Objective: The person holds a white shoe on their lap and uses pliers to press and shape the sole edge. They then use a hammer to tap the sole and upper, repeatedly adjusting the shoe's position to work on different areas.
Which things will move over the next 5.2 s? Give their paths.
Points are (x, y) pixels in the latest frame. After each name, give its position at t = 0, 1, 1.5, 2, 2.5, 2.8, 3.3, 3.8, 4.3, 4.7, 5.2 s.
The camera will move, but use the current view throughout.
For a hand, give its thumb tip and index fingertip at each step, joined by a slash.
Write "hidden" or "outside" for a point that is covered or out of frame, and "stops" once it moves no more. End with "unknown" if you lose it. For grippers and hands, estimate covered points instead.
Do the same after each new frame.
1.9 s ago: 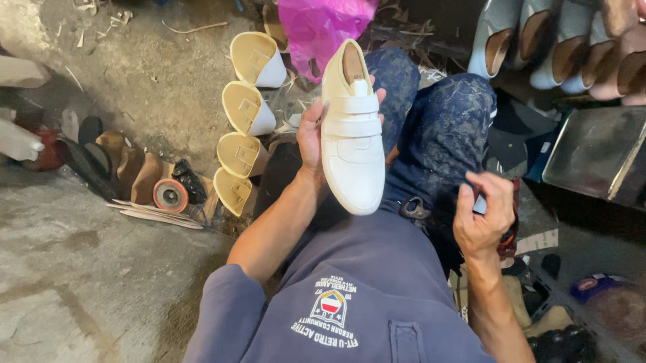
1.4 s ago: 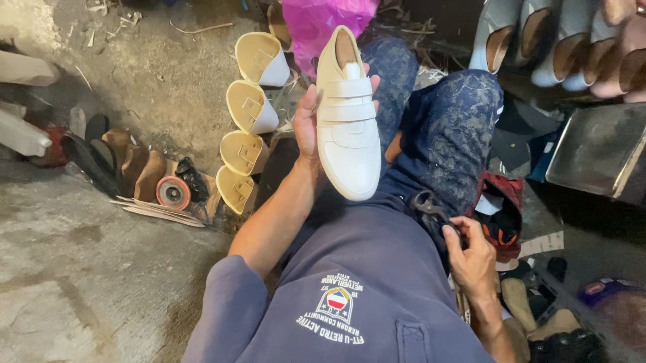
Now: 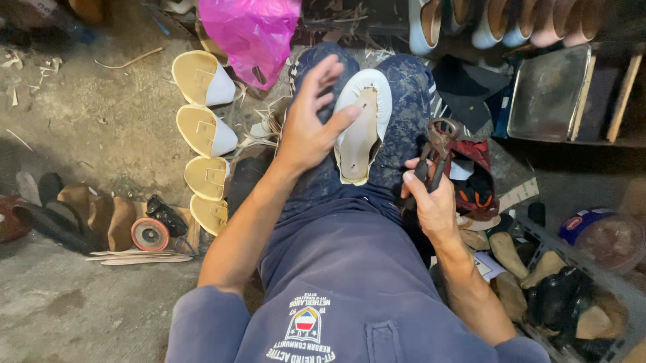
white shoe with velcro straps: (361, 126) (350, 112) (355, 110) (353, 113) (365, 120) (365, 127) (362, 127) (362, 130) (365, 135) (370, 138) (362, 139)
dark metal pincer pliers: (434, 157) (370, 174) (368, 177) (463, 199) (388, 198) (373, 186) (380, 193) (382, 195) (389, 202) (390, 192) (397, 205)
left hand: (361, 111)/(332, 57) (324, 143)/(321, 117) (326, 139)/(328, 116) (318, 137)/(323, 118) (334, 150)/(329, 116) (337, 163)/(326, 118) (339, 165)/(324, 114) (338, 171)/(323, 118) (339, 169)/(325, 121) (348, 168)/(334, 118) (348, 174)/(339, 126)
right hand: (407, 173)/(406, 164) (377, 195)/(385, 208) (371, 198)/(359, 181) (453, 220)/(439, 210) (386, 212)/(376, 207) (382, 200)/(372, 184) (391, 212)/(382, 195) (395, 216)/(384, 205) (398, 228)/(383, 217) (405, 212)/(391, 172) (412, 228)/(402, 192)

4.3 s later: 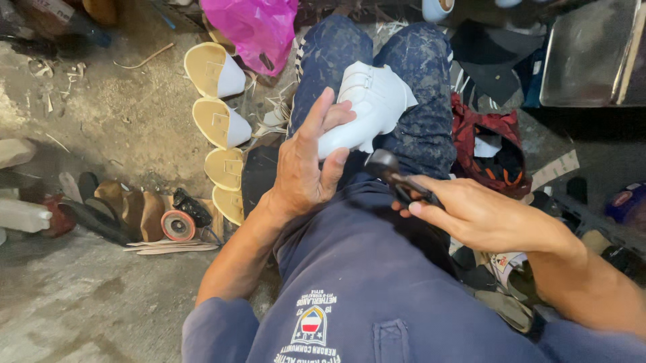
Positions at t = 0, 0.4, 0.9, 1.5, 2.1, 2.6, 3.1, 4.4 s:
white shoe with velcro straps: (367, 109) (372, 112) (364, 114) (364, 119) (364, 118) (364, 119) (365, 97) (328, 104)
dark metal pincer pliers: (400, 182) (401, 170) (410, 184) (403, 188) (400, 182) (396, 193) (380, 171) (368, 160)
left hand: (342, 148)/(323, 96) (351, 146)/(332, 92) (352, 153)/(338, 101) (355, 161)/(341, 114) (349, 163)/(337, 110) (348, 168)/(346, 122) (335, 121)/(312, 77) (316, 138)/(312, 110)
right hand: (410, 209)/(395, 199) (419, 192)/(402, 150) (427, 209)/(415, 171) (424, 213)/(418, 182) (430, 194)/(407, 157) (411, 220)/(401, 192) (384, 191)/(379, 182) (364, 181)/(367, 190)

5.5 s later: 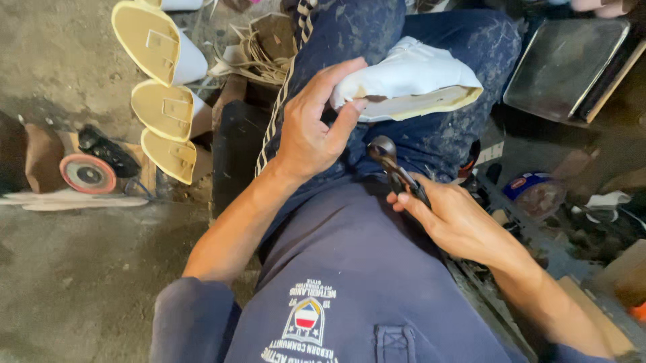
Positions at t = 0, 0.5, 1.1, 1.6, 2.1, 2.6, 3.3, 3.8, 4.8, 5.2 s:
white shoe with velcro straps: (407, 81) (404, 94) (404, 80) (421, 63) (419, 61) (417, 58) (419, 67) (409, 67) (419, 76) (414, 78)
dark metal pincer pliers: (398, 175) (407, 169) (406, 152) (411, 143) (409, 141) (408, 135) (405, 136) (404, 154) (421, 123) (400, 115)
left hand: (359, 99)/(359, 63) (356, 134)/(349, 80) (356, 117)/(343, 61) (365, 99)/(350, 41) (365, 94)/(350, 40) (364, 90)/(349, 37) (365, 99)/(350, 55) (359, 138)/(367, 74) (381, 96)/(377, 39) (365, 97)/(368, 29)
right hand: (400, 197)/(395, 198) (405, 193)/(393, 169) (403, 174)/(402, 181) (411, 167)/(413, 178) (408, 158)/(402, 157) (406, 150)/(400, 141) (402, 145)/(399, 145) (405, 160)/(415, 168) (419, 153)/(439, 117) (413, 139)/(412, 117)

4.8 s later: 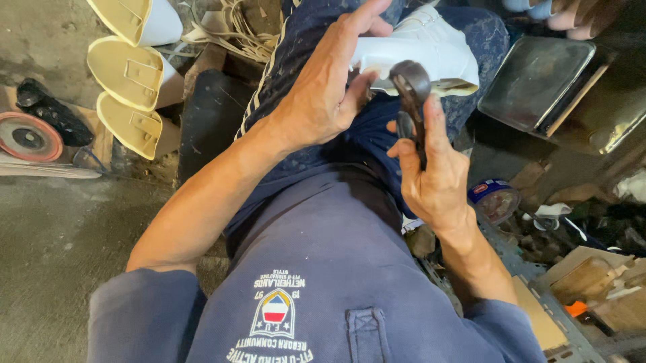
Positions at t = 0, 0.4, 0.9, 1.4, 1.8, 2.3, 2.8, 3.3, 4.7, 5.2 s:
white shoe with velcro straps: (419, 55) (414, 56) (425, 52) (439, 52) (449, 55) (441, 49) (434, 50) (435, 46) (436, 58) (429, 73)
dark metal pincer pliers: (413, 109) (391, 99) (399, 124) (417, 115) (408, 119) (407, 121) (415, 117) (411, 117) (389, 137) (414, 170)
left hand: (375, 75)/(381, 6) (359, 73)/outside (375, 66)/outside (384, 64)/(399, 30) (389, 67)/(405, 33) (385, 68)/(401, 31) (381, 69)/(394, 32) (380, 64)/(388, 23) (387, 86)/(390, 48) (401, 72)/(391, 16)
right hand: (406, 141)/(433, 103) (400, 127)/(405, 101) (399, 142)/(403, 155) (424, 136)/(428, 129) (414, 138)/(403, 117) (420, 155)/(431, 116) (418, 140)/(408, 136) (414, 133)/(417, 119) (387, 144)/(393, 148) (478, 145)/(481, 107)

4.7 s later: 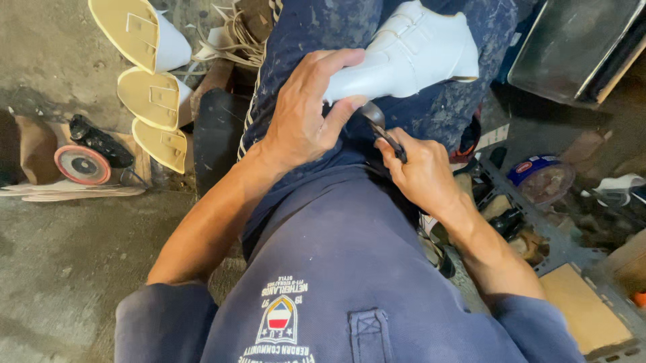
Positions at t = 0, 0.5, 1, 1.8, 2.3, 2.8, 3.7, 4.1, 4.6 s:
white shoe with velcro straps: (407, 57) (402, 74) (417, 85) (422, 69) (399, 75) (435, 163) (421, 139) (442, 131) (392, 73)
dark metal pincer pliers: (387, 135) (415, 168) (415, 168) (415, 168) hidden hidden hidden hidden hidden
cobbler's hammer with wooden handle: hidden hidden hidden (600, 177) (499, 91) (595, 57) outside outside hidden
left hand: (359, 94)/(356, 54) (372, 77)/(351, 22) (387, 87)/(371, 20) (379, 88)/(377, 30) (375, 89)/(363, 14) (410, 162)/(410, 70) (408, 155)/(432, 110) (344, 184)/(379, 53) (369, 26)/(410, 8)
right hand: (384, 143)/(391, 146) (476, 139)/(478, 96) outside (482, 152)/(464, 139) (459, 99)/(465, 80) unknown

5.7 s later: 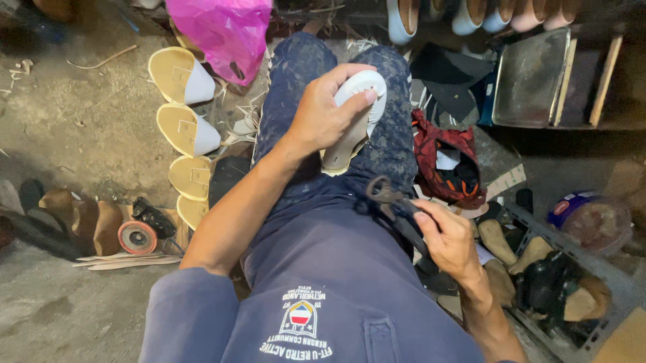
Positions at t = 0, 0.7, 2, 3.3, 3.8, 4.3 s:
white shoe with velcro straps: (354, 119) (350, 88) (354, 79) (347, 105) (331, 103) (334, 97)
dark metal pincer pliers: (401, 210) (360, 140) (374, 129) (356, 162) (351, 165) (340, 156)
left hand: (369, 91)/(368, 67) (316, 99)/(325, 74) (316, 94)/(329, 73) (319, 129)/(306, 86) (299, 113)/(287, 83) (287, 103)/(290, 91)
right hand: (420, 214)/(413, 202) (364, 161)/(343, 150) (391, 146)/(390, 144) (354, 176)/(347, 174) (351, 182)/(349, 183) (338, 173)/(343, 179)

